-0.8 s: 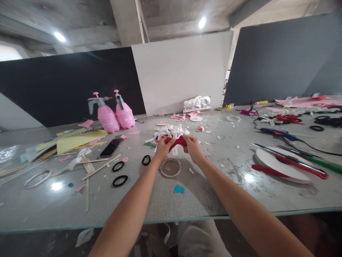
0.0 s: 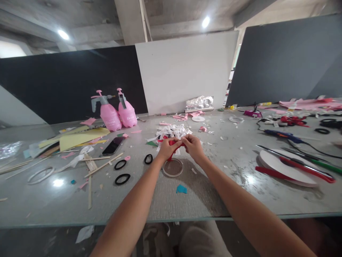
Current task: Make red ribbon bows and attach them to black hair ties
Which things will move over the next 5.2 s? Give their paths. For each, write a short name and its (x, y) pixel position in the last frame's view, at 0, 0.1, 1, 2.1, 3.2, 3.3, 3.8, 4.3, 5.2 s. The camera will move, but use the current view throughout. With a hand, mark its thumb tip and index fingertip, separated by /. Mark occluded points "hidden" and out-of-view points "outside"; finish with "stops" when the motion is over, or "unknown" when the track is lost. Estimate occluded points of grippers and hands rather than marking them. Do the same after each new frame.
left hand: (182, 142)/(181, 145) (183, 143)/(181, 145) (175, 135)/(173, 139) (181, 138)/(178, 143) (180, 140)/(179, 143) (180, 141)/(179, 144) (181, 139)/(179, 143) (175, 135)/(174, 139) (177, 138)/(176, 137)

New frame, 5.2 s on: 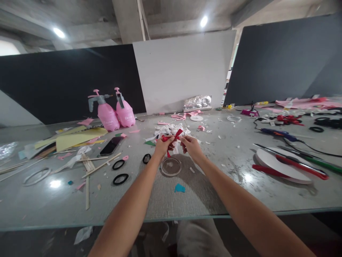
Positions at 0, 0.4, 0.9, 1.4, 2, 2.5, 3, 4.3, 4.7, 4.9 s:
red ribbon bow: (175, 139) (173, 141) (178, 139) (174, 140) (168, 138) (174, 149) (175, 143) (178, 140) stops
left hand: (175, 137)/(174, 136) (167, 133)/(172, 137) (180, 142)/(180, 141) (175, 136)/(175, 140) (168, 132)/(170, 135) (180, 143)/(179, 143) (175, 138)/(175, 140) unknown
right hand: (180, 136)/(181, 142) (181, 137)/(183, 142) (182, 137)/(182, 141) (183, 137)/(182, 140) (191, 134)/(190, 135) (178, 143)/(180, 145) (182, 139)/(184, 140) stops

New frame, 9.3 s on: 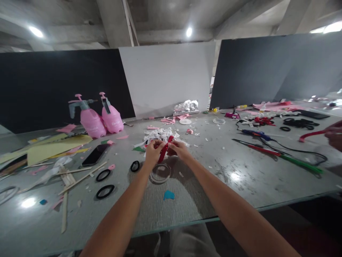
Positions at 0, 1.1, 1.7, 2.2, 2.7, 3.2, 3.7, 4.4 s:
red ribbon bow: (166, 147) (164, 146) (173, 142) (172, 145) (170, 150) stops
blue hot glue gun: (257, 133) (257, 133) (219, 145) (197, 127) (184, 138) stops
left hand: (165, 143)/(163, 143) (165, 142)/(163, 146) (172, 145)/(171, 146) (170, 147)/(169, 150) (168, 149)/(169, 150) stops
right hand: (169, 143)/(169, 146) (169, 142)/(169, 142) (223, 151)/(222, 146) (197, 130)/(199, 131) (187, 143)/(190, 141) stops

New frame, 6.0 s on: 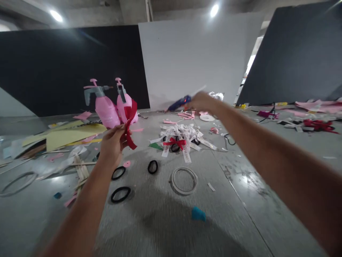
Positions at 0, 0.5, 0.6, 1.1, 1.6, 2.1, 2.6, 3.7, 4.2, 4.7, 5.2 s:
red ribbon bow: (129, 125) (127, 122) (128, 125) (136, 135) (143, 137) (166, 144) (169, 149) (169, 152) (133, 129) (124, 129) (135, 129)
blue hot glue gun: (181, 103) (141, 125) (142, 130) (145, 136) (145, 136) (145, 136) (145, 136) (145, 136) (145, 136) (171, 100) (206, 51)
black hair tie: (153, 167) (153, 167) (153, 167) (153, 167) (162, 160) (172, 152) (174, 154) (172, 155) (139, 135) (130, 133) (139, 135)
left hand: (126, 128)/(127, 128) (124, 128)/(127, 130) (126, 130)/(128, 133) (134, 133)/(136, 135) (139, 140)/(140, 139) (162, 146)/(164, 145) (165, 150)/(168, 146) (171, 151)/(168, 151) (139, 135)/(137, 136) (132, 134)/(130, 135) (140, 135)/(136, 135)
right hand: (185, 106)/(192, 110) (148, 122)/(148, 122) (148, 129)/(147, 130) (164, 158)/(160, 157) unknown

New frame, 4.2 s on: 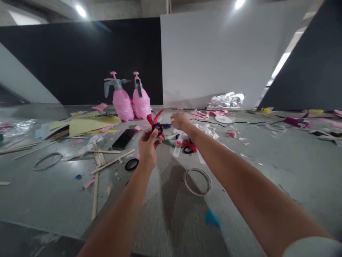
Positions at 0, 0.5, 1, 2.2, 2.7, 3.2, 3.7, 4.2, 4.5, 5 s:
red ribbon bow: (154, 123) (146, 122) (154, 122) (212, 139) (220, 153) (215, 155) (215, 154) (199, 117) (197, 131) (197, 131)
blue hot glue gun: (165, 126) (199, 92) (250, 40) (298, 170) stops
black hair tie: (158, 129) (150, 127) (157, 128) (212, 148) (220, 163) (218, 168) (213, 166) (199, 122) (196, 137) (196, 137)
left hand: (157, 130)/(154, 130) (150, 127)/(148, 128) (158, 130)/(154, 129) (216, 148)/(208, 145) (224, 165)/(218, 156) (221, 164)/(214, 163) (217, 160)/(211, 163) (202, 123)/(199, 118) (177, 132)/(174, 136) (129, 171)/(127, 170)

